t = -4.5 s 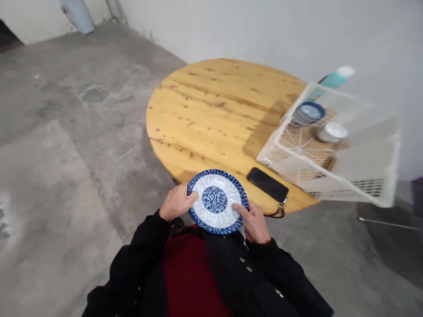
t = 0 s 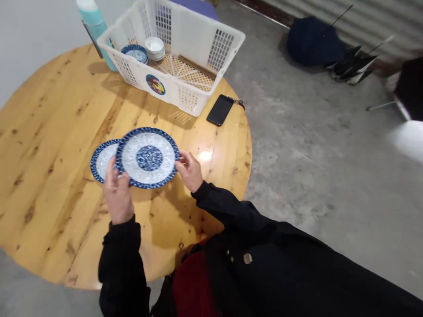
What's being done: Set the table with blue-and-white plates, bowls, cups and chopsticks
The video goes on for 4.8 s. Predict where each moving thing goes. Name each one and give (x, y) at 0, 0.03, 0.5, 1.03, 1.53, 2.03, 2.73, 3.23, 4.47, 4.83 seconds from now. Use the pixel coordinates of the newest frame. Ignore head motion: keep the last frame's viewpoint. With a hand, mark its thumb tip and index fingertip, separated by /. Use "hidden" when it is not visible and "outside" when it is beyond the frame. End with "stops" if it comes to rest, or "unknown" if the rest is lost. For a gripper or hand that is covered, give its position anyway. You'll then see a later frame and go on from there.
blue-and-white plate: (148, 158) (157, 160) (205, 172) (206, 172) (205, 173) stops
left hand: (139, 173)/(125, 159) (139, 173)/(125, 159) (191, 178)/(183, 166) (191, 177)/(184, 166) (189, 177)/(183, 170) (189, 181)/(189, 178) (185, 182)/(183, 177) (187, 192)/(185, 189) (203, 248)/(196, 240) (172, 262)/(168, 248)
right hand: (175, 161)/(173, 153) (182, 164)/(181, 155) (226, 176)/(223, 172) (226, 178)/(223, 173) (233, 177)/(230, 173) (226, 182)/(222, 181) (222, 183)/(220, 181) (233, 207)/(231, 205) (251, 236)/(246, 231) (230, 246)/(228, 241)

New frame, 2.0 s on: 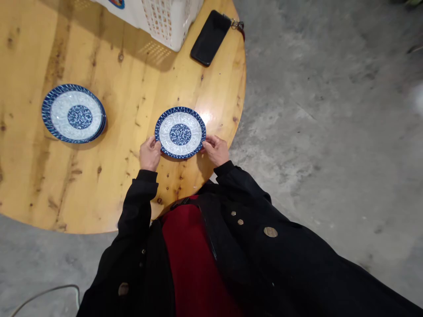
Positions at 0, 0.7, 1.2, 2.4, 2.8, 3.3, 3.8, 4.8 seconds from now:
left hand: (161, 140)/(163, 138) (156, 142)/(157, 136) (158, 153)/(159, 150) (172, 204)/(169, 197) (140, 216)/(140, 205) (121, 230)/(127, 216) (113, 223)/(118, 213) (117, 215)/(122, 205)
right hand: (201, 141)/(199, 140) (197, 142)/(197, 140) (206, 166)/(207, 165) (223, 192)/(220, 188) (202, 201)/(201, 197) (164, 219)/(166, 215) (178, 161)/(177, 167) (175, 154)/(175, 158)

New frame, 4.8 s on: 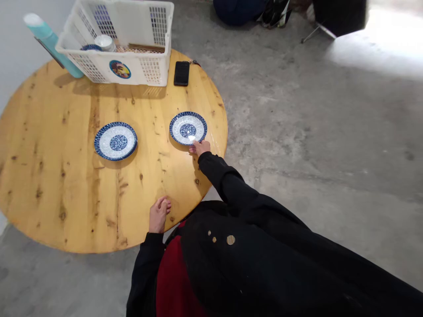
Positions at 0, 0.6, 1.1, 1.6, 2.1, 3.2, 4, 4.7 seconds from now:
blue-and-white plate: (116, 141) (116, 141) (116, 141) (116, 141) (115, 144) (135, 193) (135, 192) (139, 191)
left hand: (169, 199)/(168, 198) (157, 195)/(156, 195) (131, 190)/(132, 190) (99, 155)/(101, 155) (103, 154)/(100, 150) (119, 198)/(119, 184) (120, 196)/(122, 183) (118, 193)/(121, 189)
right hand: (193, 141)/(194, 142) (177, 181)/(179, 180) (170, 176)/(169, 174) (148, 146)/(149, 143) (136, 146)/(141, 143) (153, 202)/(158, 201) (153, 201)/(157, 200) (169, 199)/(173, 200)

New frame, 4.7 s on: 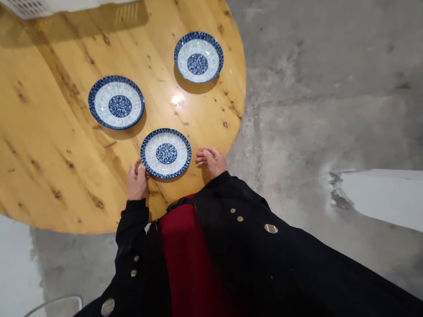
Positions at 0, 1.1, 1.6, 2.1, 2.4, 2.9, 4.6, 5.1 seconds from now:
left hand: (144, 163)/(143, 160) (150, 167)/(147, 174) (145, 185)/(146, 183) (173, 208)/(170, 201) (179, 230)/(174, 222) (158, 244)/(156, 234) (89, 147)/(91, 136) (103, 128)/(99, 116)
right hand: (203, 150)/(204, 150) (185, 157)/(189, 157) (226, 167)/(225, 166) (232, 195)/(229, 191) (221, 208)/(219, 205) (215, 214)/(214, 210) (146, 114)/(150, 107) (145, 112)/(146, 110)

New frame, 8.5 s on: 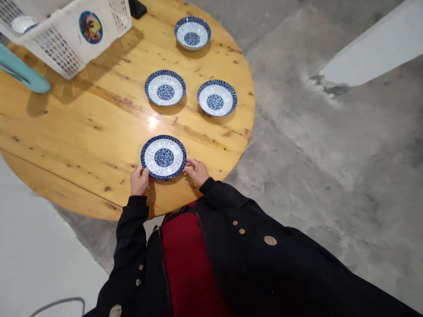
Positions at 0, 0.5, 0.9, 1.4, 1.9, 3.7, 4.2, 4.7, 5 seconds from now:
blue-and-white plate: (164, 158) (163, 157) (162, 158) (164, 156) (164, 159) (171, 165) stops
blue-and-white plate: (165, 88) (165, 88) (165, 88) (165, 88) (165, 88) (96, 150) (89, 147) (81, 144) (80, 142)
left hand: (148, 168)/(150, 168) (148, 168)/(149, 168) (147, 168)/(149, 169) (147, 169)/(150, 169) (143, 168)/(145, 175) (77, 166)/(84, 166) unknown
right hand: (184, 168)/(182, 163) (184, 168)/(181, 163) (183, 168)/(181, 163) (185, 168)/(185, 164) (191, 153)/(193, 150) (111, 148)/(115, 148) (101, 144)/(102, 144) (102, 134)/(106, 131) (136, 107)/(139, 107)

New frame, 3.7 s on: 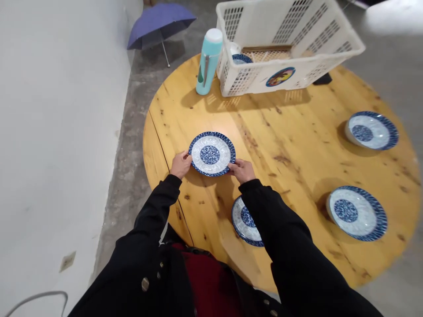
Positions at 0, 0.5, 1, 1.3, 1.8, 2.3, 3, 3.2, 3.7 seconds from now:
blue-and-white plate: (211, 154) (200, 143) (202, 139) (203, 138) (203, 138) (202, 138) (204, 136) (203, 136) (201, 138)
right hand: (226, 165)/(226, 165) (215, 151)/(214, 150) (225, 145)/(228, 144) (296, 160)/(294, 159) (304, 226)/(303, 226) (293, 223)/(294, 222) (293, 232)/(292, 230) (293, 234)/(292, 232) (286, 237)/(286, 237)

